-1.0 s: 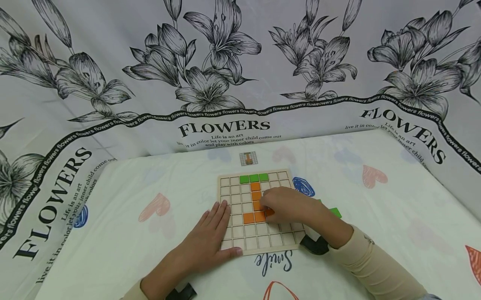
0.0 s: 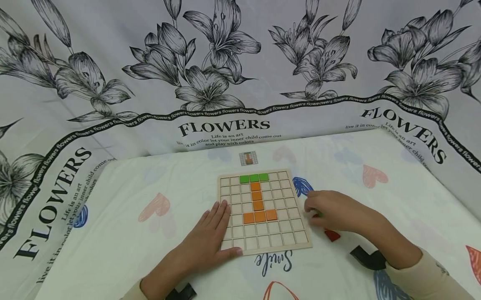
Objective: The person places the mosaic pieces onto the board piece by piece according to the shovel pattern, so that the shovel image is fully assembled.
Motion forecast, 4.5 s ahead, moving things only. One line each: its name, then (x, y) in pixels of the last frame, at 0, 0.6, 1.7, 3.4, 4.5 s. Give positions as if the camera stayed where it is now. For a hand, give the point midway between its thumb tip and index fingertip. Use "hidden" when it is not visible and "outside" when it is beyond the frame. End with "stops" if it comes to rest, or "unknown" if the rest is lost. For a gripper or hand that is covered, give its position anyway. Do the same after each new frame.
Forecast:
orange square tile: hidden (332, 225) (331, 227) (293, 228) (266, 232)
right hand: (304, 221) (323, 234) (329, 234) (291, 231) (265, 235)

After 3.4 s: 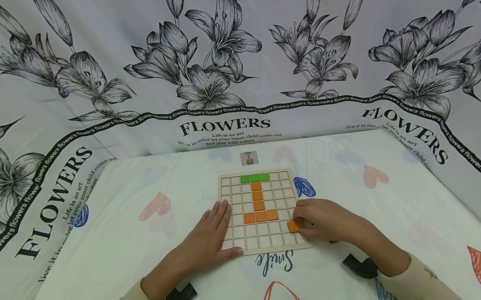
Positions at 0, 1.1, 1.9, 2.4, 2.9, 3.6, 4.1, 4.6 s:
orange square tile: (295, 226) (268, 230) (262, 228) stops
green square tile: (324, 213) (324, 213) (324, 213) (324, 213) (324, 213) (322, 212) (321, 212) (308, 207)
green square tile: (318, 204) (318, 204) (318, 204) (318, 204) (318, 204) (316, 204) (315, 203) (304, 198)
right hand: (293, 229) (266, 233) (261, 231) (261, 231) (260, 232) (297, 217) (321, 214) (308, 210)

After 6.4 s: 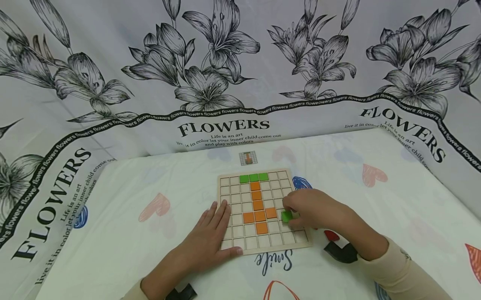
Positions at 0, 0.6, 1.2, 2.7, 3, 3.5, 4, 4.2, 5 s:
green square tile: (287, 216) (274, 225) (263, 227) (249, 229) stops
right hand: (284, 224) (269, 230) (260, 231) (251, 246) (251, 246) (252, 242) (293, 204) (301, 200) (303, 200)

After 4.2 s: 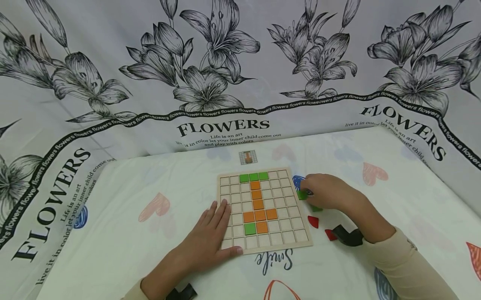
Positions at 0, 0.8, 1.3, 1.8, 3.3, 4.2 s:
green square tile: (303, 195) (302, 196) (299, 206) (295, 218) (277, 227) (272, 225)
right hand: (301, 200) (303, 201) (298, 212) (292, 223) (273, 231) (270, 230)

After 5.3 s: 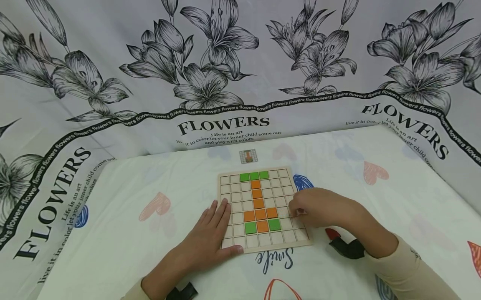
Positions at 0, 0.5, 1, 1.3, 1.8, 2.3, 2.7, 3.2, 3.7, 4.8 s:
red quarter-circle tile: hidden (311, 220) (309, 219) (304, 221) (293, 225) (274, 231) (263, 236) (255, 242) stops
right hand: (293, 223) (309, 225) (305, 222) (300, 227) (288, 231) (268, 237) (258, 243) (251, 248) (253, 249) (257, 258)

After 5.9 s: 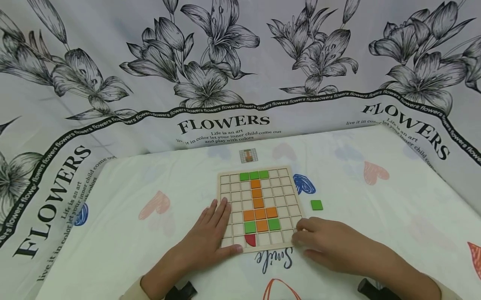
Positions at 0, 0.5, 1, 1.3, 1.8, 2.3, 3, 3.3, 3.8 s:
green square tile: (316, 205) (316, 205) (316, 205) (316, 205) (315, 205) (315, 211) (309, 218) (302, 226) (293, 239)
right hand: (293, 251) (250, 269) (251, 271) (261, 267) (309, 215) (312, 215) (305, 220) (298, 229) (288, 243)

